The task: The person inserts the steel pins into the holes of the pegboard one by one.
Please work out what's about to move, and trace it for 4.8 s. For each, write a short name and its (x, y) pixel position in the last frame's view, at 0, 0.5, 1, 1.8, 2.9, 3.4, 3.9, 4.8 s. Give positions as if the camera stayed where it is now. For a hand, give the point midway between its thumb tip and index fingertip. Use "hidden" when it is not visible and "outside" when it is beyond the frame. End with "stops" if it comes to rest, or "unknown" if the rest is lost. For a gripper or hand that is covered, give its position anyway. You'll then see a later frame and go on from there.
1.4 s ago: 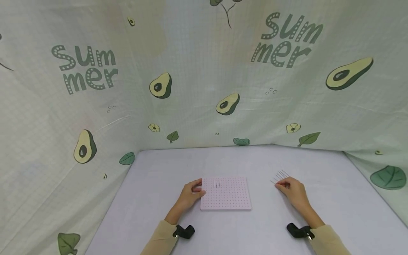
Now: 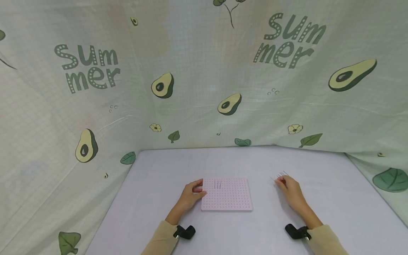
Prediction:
thin steel pin: (274, 181) (271, 174) (262, 174) (237, 178) (224, 184) stops
right hand: (281, 183) (276, 178) (265, 178) (239, 180) (226, 185) (224, 187) (227, 187) (256, 177)

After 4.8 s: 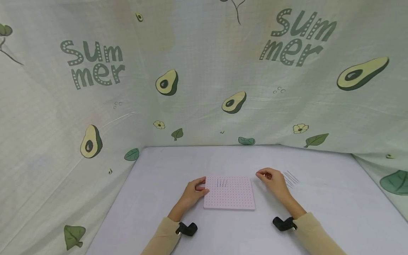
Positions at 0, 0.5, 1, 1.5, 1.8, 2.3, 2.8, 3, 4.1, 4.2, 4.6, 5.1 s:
thin steel pin: (284, 183) (284, 183) (284, 183) (284, 183) (284, 183) (283, 182) (282, 181) (282, 181) (268, 173) (265, 172) (256, 175) (244, 180)
right hand: (260, 176) (275, 176) (285, 177) (288, 182) (288, 183) (287, 184) (287, 184) (287, 183) (271, 176) (269, 175) (259, 176) (248, 179)

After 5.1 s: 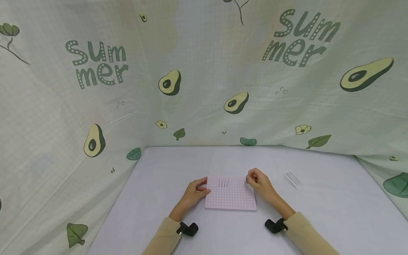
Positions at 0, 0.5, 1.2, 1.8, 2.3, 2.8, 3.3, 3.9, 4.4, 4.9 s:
thin steel pin: (246, 181) (236, 183) (232, 183) stops
right hand: (250, 179) (239, 182) (235, 183) (234, 184) (232, 185) (237, 183) (253, 178) (271, 176) (285, 176) (293, 178)

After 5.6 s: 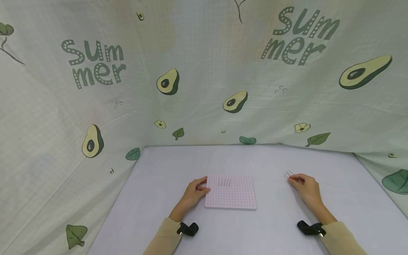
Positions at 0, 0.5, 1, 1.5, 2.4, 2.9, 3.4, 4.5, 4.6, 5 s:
thin steel pin: (287, 179) (287, 179) (287, 179) (287, 179) (286, 179) (285, 178) (284, 174) (271, 174) (268, 174) (256, 175)
right hand: (294, 182) (293, 183) (291, 182) (291, 182) (292, 183) (291, 182) (289, 177) (275, 174) (272, 174) (261, 173)

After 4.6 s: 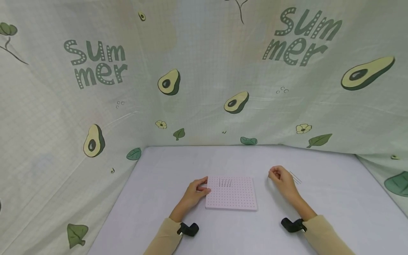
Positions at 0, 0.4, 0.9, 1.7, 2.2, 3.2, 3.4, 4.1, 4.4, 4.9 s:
thin steel pin: (269, 175) (258, 176) (247, 178) (235, 181) stops
right hand: (274, 175) (262, 174) (251, 176) (237, 182) (236, 183) (235, 184) (237, 183) (256, 177) (264, 177) (278, 175)

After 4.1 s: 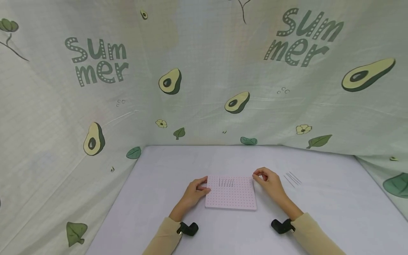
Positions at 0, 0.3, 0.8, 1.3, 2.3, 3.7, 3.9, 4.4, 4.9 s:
right hand: (256, 177) (264, 177) (278, 175) (285, 175) (292, 178) (294, 182) stops

